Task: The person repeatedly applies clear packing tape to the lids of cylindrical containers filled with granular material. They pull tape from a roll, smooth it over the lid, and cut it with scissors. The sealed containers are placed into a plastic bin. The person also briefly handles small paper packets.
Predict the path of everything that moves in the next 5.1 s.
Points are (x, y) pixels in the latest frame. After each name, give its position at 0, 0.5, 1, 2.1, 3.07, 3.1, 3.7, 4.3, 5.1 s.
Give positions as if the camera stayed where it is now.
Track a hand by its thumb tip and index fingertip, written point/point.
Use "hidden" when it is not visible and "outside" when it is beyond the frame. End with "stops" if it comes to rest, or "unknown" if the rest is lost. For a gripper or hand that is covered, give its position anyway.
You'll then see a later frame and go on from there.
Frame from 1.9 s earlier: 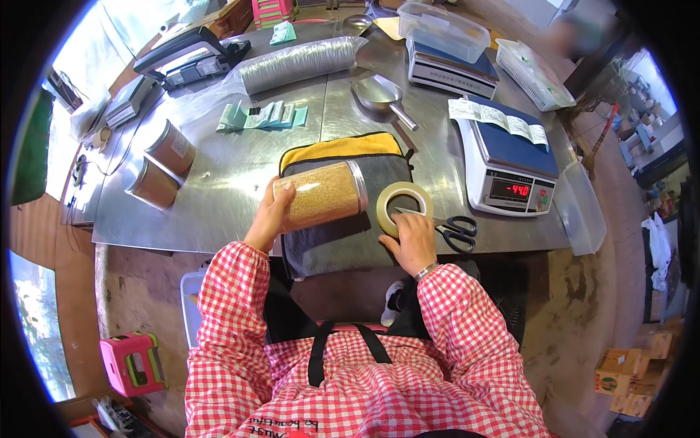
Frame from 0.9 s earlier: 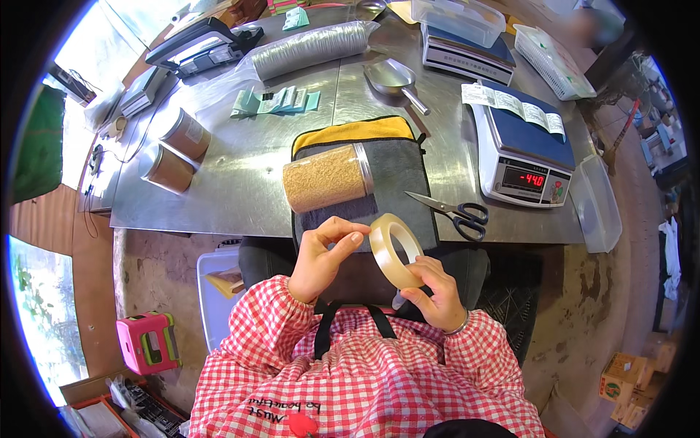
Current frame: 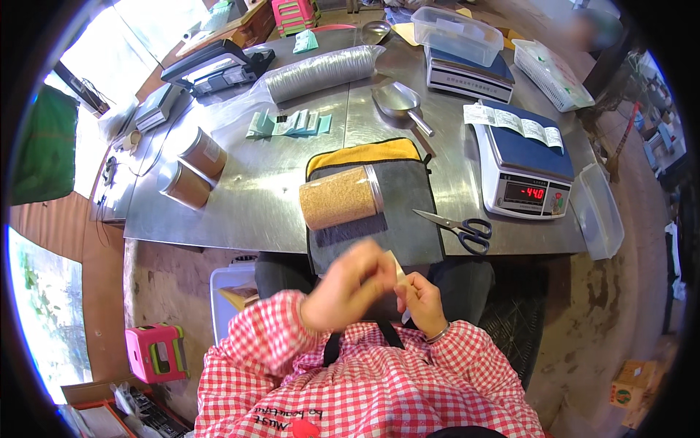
clear jar of yellow granules: (340, 197) (340, 197) (340, 197) (343, 197) (337, 190) (337, 189) (333, 161) (327, 157) (342, 194)
roll of clear tape: (398, 274) (386, 236) (385, 236) (387, 249) (384, 232) (384, 231) (383, 215) (377, 189) (393, 242)
left hand: (390, 282)/(385, 278) (363, 166)/(359, 167) (360, 167)/(357, 169) (363, 221)/(373, 194) (364, 211)/(368, 169) (364, 206)/(367, 165) (361, 176)/(358, 140) (351, 176)/(353, 133) (363, 207)/(368, 167)
right hand: (397, 287)/(397, 289) (383, 250)/(377, 247) (381, 251)/(375, 248) (383, 262)/(379, 264) (382, 251)/(379, 248) (382, 249)/(379, 245) (380, 221)/(378, 226) (379, 190)/(372, 193) (392, 250)/(387, 252)

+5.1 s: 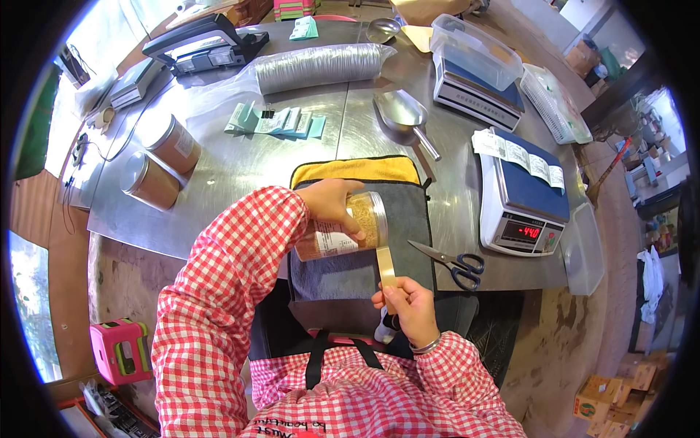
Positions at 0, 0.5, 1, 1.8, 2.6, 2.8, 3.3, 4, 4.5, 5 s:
clear jar of yellow granules: (340, 226) (337, 209) (339, 197) (343, 224) (340, 203) (338, 200) (338, 196) (335, 194) (335, 183) (334, 186)
roll of clear tape: (387, 277) (388, 251) (380, 251) (396, 242) (392, 243) (395, 237) (386, 260) (394, 256) (380, 238) (396, 222)
left hand: (356, 234)/(363, 186) (352, 238)/(352, 182) (350, 226)/(347, 171) (349, 244)/(357, 191) (355, 199)/(351, 178) (353, 219)/(352, 169) (351, 217)/(347, 169) (349, 216)/(345, 166) (347, 197)/(353, 145) (348, 206)/(359, 154)
right hand: (386, 287)/(379, 286) (391, 261)/(379, 254) (378, 259)/(372, 257) (406, 240)/(393, 234) (399, 249)/(389, 241) (406, 236)/(393, 227) (385, 264)/(380, 259) (400, 251)/(389, 250) (384, 233)/(375, 234) (407, 217)/(388, 209)

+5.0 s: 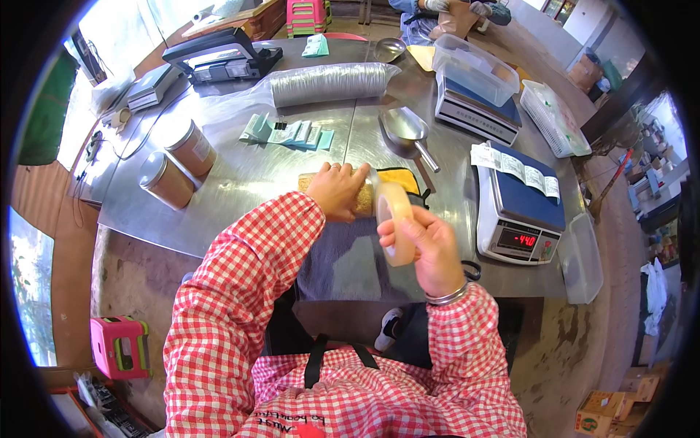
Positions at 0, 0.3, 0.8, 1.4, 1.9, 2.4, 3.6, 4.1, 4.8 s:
clear jar of yellow granules: (340, 195) (354, 238) (353, 233) (348, 216) (349, 210) (343, 210) (341, 231) stops
roll of clear tape: (395, 223) (401, 277) (395, 294) (398, 261) (390, 271) (384, 276) (344, 306) stops
black-handled scissors: (468, 269) (468, 269) (468, 269) (468, 269) (468, 269) (468, 269) (453, 288) (418, 299) (398, 289)
left hand: (352, 215)/(365, 166) (365, 257)/(372, 207) (364, 250)/(371, 203) (361, 238)/(374, 189) (362, 233)/(376, 180) (357, 238)/(385, 230) (344, 290)/(361, 271) (341, 290)/(359, 270) (344, 294)/(361, 277)
right hand: (405, 218)/(388, 212) (405, 282)/(394, 265) (394, 301)/(389, 286) (402, 265)/(392, 251) (388, 271)/(382, 261) (381, 273)/(375, 264) (463, 308)/(457, 280) (424, 325)/(411, 296) (401, 312)/(390, 293)

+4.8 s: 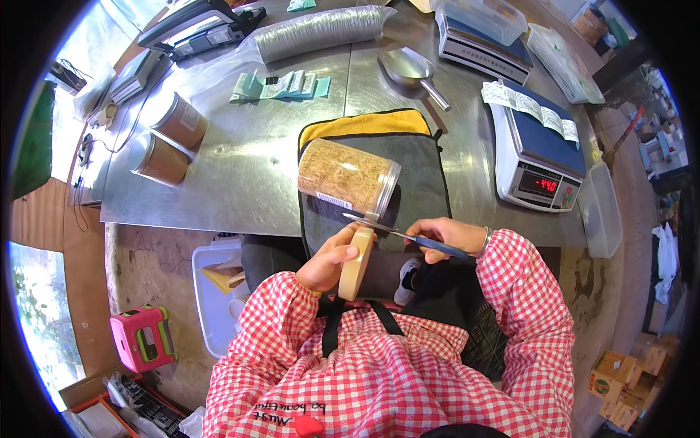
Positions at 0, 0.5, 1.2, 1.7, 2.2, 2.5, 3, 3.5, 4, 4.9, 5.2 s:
clear jar of yellow granules: (347, 178) (347, 178) (347, 178) (343, 178) (352, 180) (352, 180) (337, 163) (283, 171) (278, 168) (282, 173) (282, 173)
roll of clear tape: (357, 263) (349, 277) (352, 301) (353, 301) (353, 275) (421, 275) (395, 298) (385, 299) (388, 303) (400, 289) (499, 250)
black-handled scissors: (416, 239) (437, 234) (446, 192) (462, 216) stops
left hand: (356, 248)/(374, 228) (352, 266)/(372, 240) (350, 297)/(375, 262) (352, 295)/(377, 265) (352, 279)/(338, 223) (417, 234)/(416, 190) (371, 195)/(398, 161) (288, 173)/(283, 120) (277, 169)/(248, 97) (304, 200)/(292, 181) (288, 271)/(306, 243)
right hand: (420, 264)/(407, 244) (428, 247)/(420, 224) (446, 213)/(443, 197) (366, 212)/(369, 165) (383, 308)/(378, 267) (399, 306)/(400, 292) (382, 324)/(382, 307) (371, 322)/(372, 306) (376, 326)/(379, 315) (385, 309)/(385, 300) (510, 252)/(494, 253)

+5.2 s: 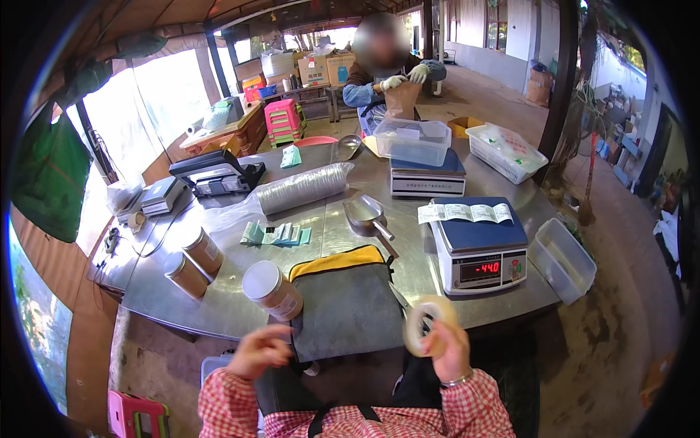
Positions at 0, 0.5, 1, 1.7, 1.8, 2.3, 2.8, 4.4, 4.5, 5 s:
clear jar of yellow granules: (272, 291) (272, 291) (272, 291) (277, 294) (279, 294) (241, 304) (211, 431) hidden hidden hidden
roll of clear tape: (430, 325) (455, 319) (422, 326) (417, 343) (416, 345) (407, 361) (366, 381) (400, 344) stops
left hand: (274, 348)/(287, 333) (282, 339)/(290, 318) (254, 323)/(243, 284) (263, 309)/(281, 268) (271, 307)/(283, 269) (243, 315)/(234, 274) (219, 437)/(195, 429) (235, 239)/(215, 225) (216, 234)/(194, 220) (218, 249)/(205, 223)
right hand: (439, 324)/(427, 328) (420, 333)/(421, 337) (397, 346)/(403, 340) (391, 363)/(394, 355) (391, 365)/(394, 358) (379, 384)/(384, 377) (345, 406)/(347, 399) (378, 360)/(376, 358) (379, 361)/(381, 359) (377, 364)/(376, 362)

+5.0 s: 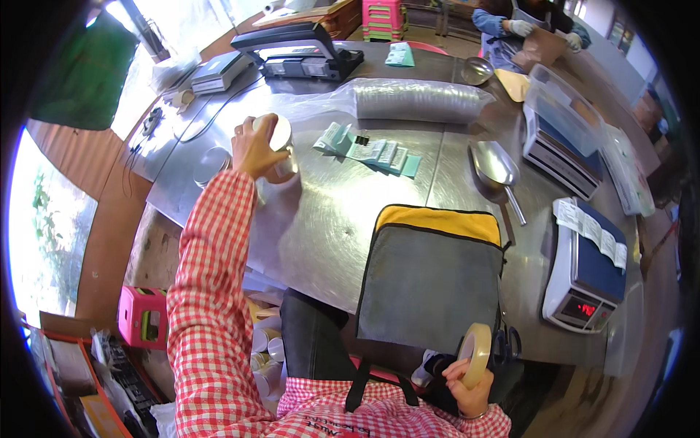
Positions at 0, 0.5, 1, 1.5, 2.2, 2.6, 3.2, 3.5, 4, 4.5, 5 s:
roll of clear tape: (475, 355) (514, 328) (517, 316) (521, 322) (521, 322) (521, 322) (521, 322) (521, 322) (524, 318) (457, 378) (459, 378)
clear jar of yellow granules: (276, 148) (408, 360) (398, 436) outside (443, 412) (430, 383) (427, 334) (419, 282) (421, 288) stops
left hand: (283, 153)/(271, 115) (370, 367)/(409, 278) outside/(421, 380) (405, 417)/(428, 400) (401, 368)/(428, 361) (388, 348)/(401, 334) (391, 315)/(385, 281) (383, 258)/(378, 236) (371, 305)/(371, 296) (432, 370)/(440, 344) (426, 371)/(431, 361)
right hand: (450, 381)/(450, 378) (493, 354)/(502, 348) (483, 340)/(495, 319) (461, 431)/(443, 392) outside/(472, 417) (452, 401)/(480, 362) (471, 325)/(481, 292) (462, 278)/(464, 257) (501, 331)/(515, 322) (447, 411)/(457, 390) (440, 410)/(455, 393)

